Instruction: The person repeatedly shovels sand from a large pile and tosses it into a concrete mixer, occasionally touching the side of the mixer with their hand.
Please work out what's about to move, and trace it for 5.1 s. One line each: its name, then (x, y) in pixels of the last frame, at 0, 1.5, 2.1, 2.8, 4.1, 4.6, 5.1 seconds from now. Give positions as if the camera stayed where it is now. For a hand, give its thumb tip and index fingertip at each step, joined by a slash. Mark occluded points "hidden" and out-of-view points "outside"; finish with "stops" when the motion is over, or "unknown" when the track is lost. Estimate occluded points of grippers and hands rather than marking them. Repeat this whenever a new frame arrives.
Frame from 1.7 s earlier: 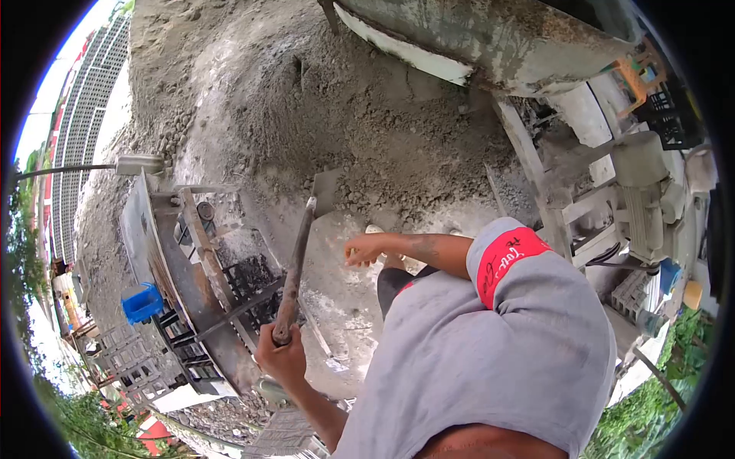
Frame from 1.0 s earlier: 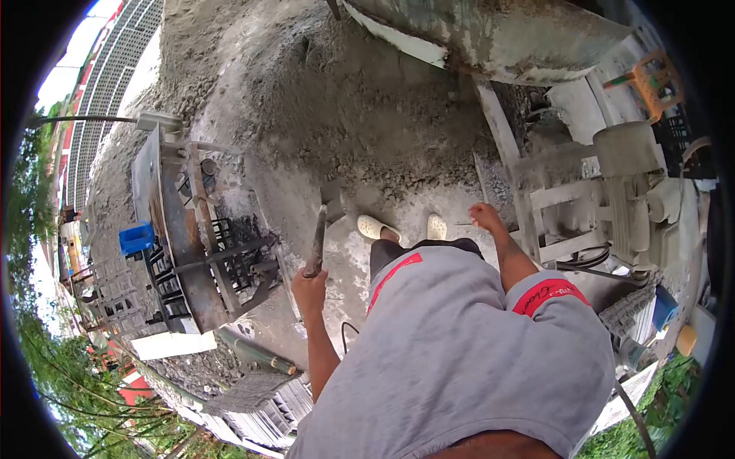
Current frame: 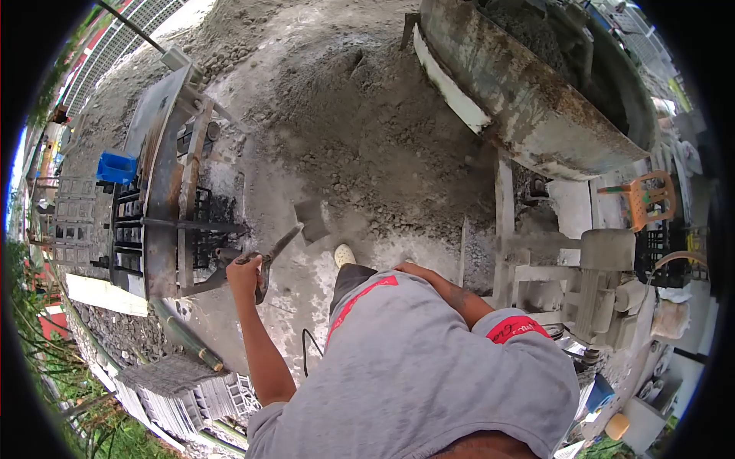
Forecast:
metal shovel with D-shaped handle: (284, 241) (262, 183) (269, 185) (264, 177) (237, 187) (231, 210) (222, 219)
left hand: (259, 256)/(259, 262) (217, 171)/(216, 177) (212, 172)/(214, 175) (215, 161)/(215, 165) (229, 195)/(222, 204) (224, 217)/(218, 222) (205, 216)/(204, 220)
right hand: (390, 280)/(386, 280) (524, 41)/(531, 57) (518, 41)/(526, 54) (520, 42)/(527, 54) (330, 245)/(337, 239) (292, 261)/(293, 260) (287, 253)/(290, 253)

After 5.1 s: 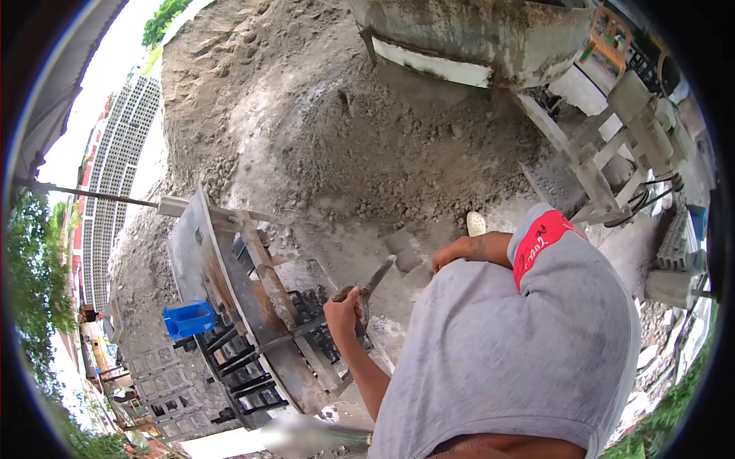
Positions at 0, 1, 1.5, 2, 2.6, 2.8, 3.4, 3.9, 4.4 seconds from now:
metal shovel with D-shaped handle: (377, 279) (386, 233) (404, 155) (344, 146) (294, 141) (285, 138) (233, 108) (245, 91) (228, 66)
left hand: (356, 288)/(356, 294) (365, 239)/(364, 245) (392, 167)/(387, 171) (285, 146)/(275, 130) (216, 145)/(212, 134) (210, 138)/(211, 128) (178, 116)/(177, 112) (204, 85)/(207, 80) (192, 70)/(193, 65)
right hand: (439, 278)/(439, 277) (447, 133)/(449, 128) (474, 149)/(477, 155) (366, 141)/(366, 154) (369, 139)/(366, 144) (364, 138)/(361, 142) (277, 106)/(280, 108) (287, 99)/(288, 101) (269, 59)/(270, 59)

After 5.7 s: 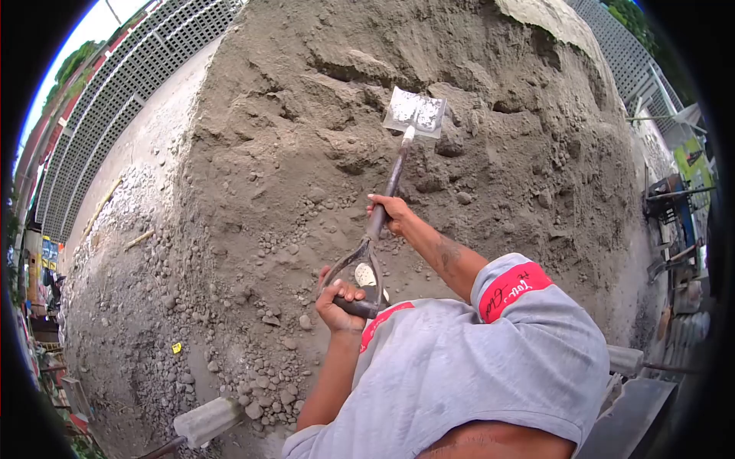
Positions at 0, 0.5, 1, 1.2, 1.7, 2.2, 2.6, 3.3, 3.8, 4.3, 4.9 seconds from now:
metal shovel with D-shaped handle: (389, 193) (377, 95) (365, 80) (369, 77) (374, 101) (403, 140) (382, 117) (373, 158) (502, 232) (652, 365) (476, 225)
left hand: (337, 281)/(327, 268) (343, 119)/(335, 119) (332, 93)/(329, 98) (339, 88)/(338, 94) (349, 126)/(345, 129) (378, 184)/(380, 192) (324, 158)/(329, 171) (294, 201)/(299, 209) (368, 195)/(363, 205) (681, 344)/(685, 334) (488, 231)/(469, 213)
right hand: (372, 191)/(374, 196) (368, 122)/(365, 133) (363, 104)/(361, 114) (366, 95)/(365, 105) (380, 143)/(382, 155) (505, 285)/(500, 292) (439, 160)/(439, 174) (376, 150)/(376, 151) (506, 223)/(506, 225) (650, 375)/(645, 372) (454, 218)/(452, 219)

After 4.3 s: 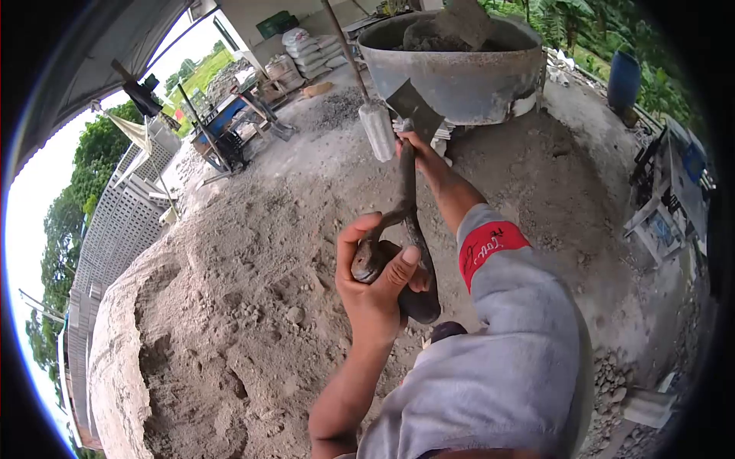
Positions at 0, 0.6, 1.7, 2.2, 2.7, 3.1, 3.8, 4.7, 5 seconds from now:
metal shovel with D-shaped handle: (408, 181) outside outside outside outside outside outside (390, 124) (383, 273)
left hand: (400, 258)/(371, 235) outside outside outside outside outside outside (361, 185)/(331, 166) (351, 338)/(336, 329)
right hand: (399, 133)/(398, 141) (384, 443)/(385, 443) outside (355, 458)/(360, 449) (420, 334)/(425, 328) (357, 446)/(363, 437) outside (389, 93)/(391, 100) (387, 252)/(387, 259)

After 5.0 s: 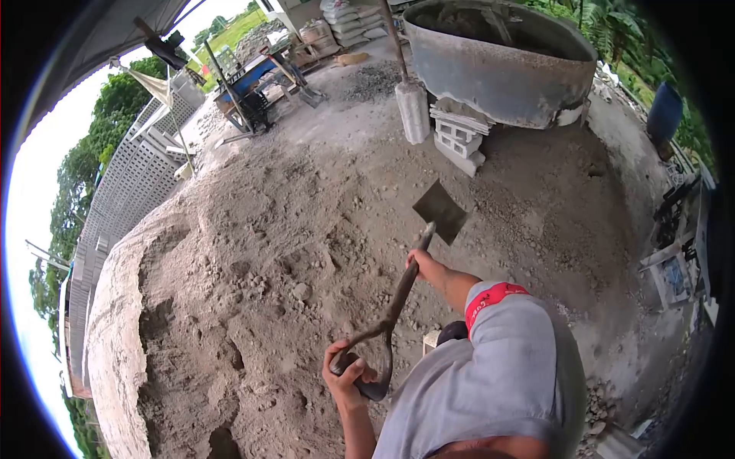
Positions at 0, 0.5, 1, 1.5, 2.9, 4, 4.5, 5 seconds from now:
metal shovel with D-shaped handle: (405, 285) outside outside outside outside outside outside outside
left hand: (365, 365)/(350, 351) outside outside outside outside outside outside outside
right hand: (409, 254)/(408, 261) (355, 456)/(358, 454) outside outside outside outside outside (427, 346)/(428, 340)

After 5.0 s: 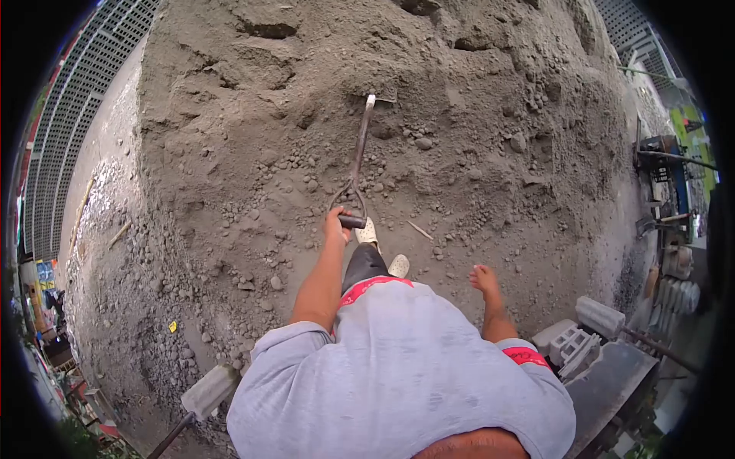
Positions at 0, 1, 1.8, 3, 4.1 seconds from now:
metal shovel with D-shaped handle: (361, 149) (328, 133) (396, 195) (512, 248) (318, 56)
left hand: (341, 206)/(339, 208) (269, 190)/(259, 198) (269, 223)/(266, 221) (550, 285)/(544, 258) (297, 106)/(294, 104)
right hand: (471, 269)/(472, 270) (336, 115)/(338, 122) (401, 185)/(401, 187) (480, 219)/(480, 222) (304, 100)/(307, 99)

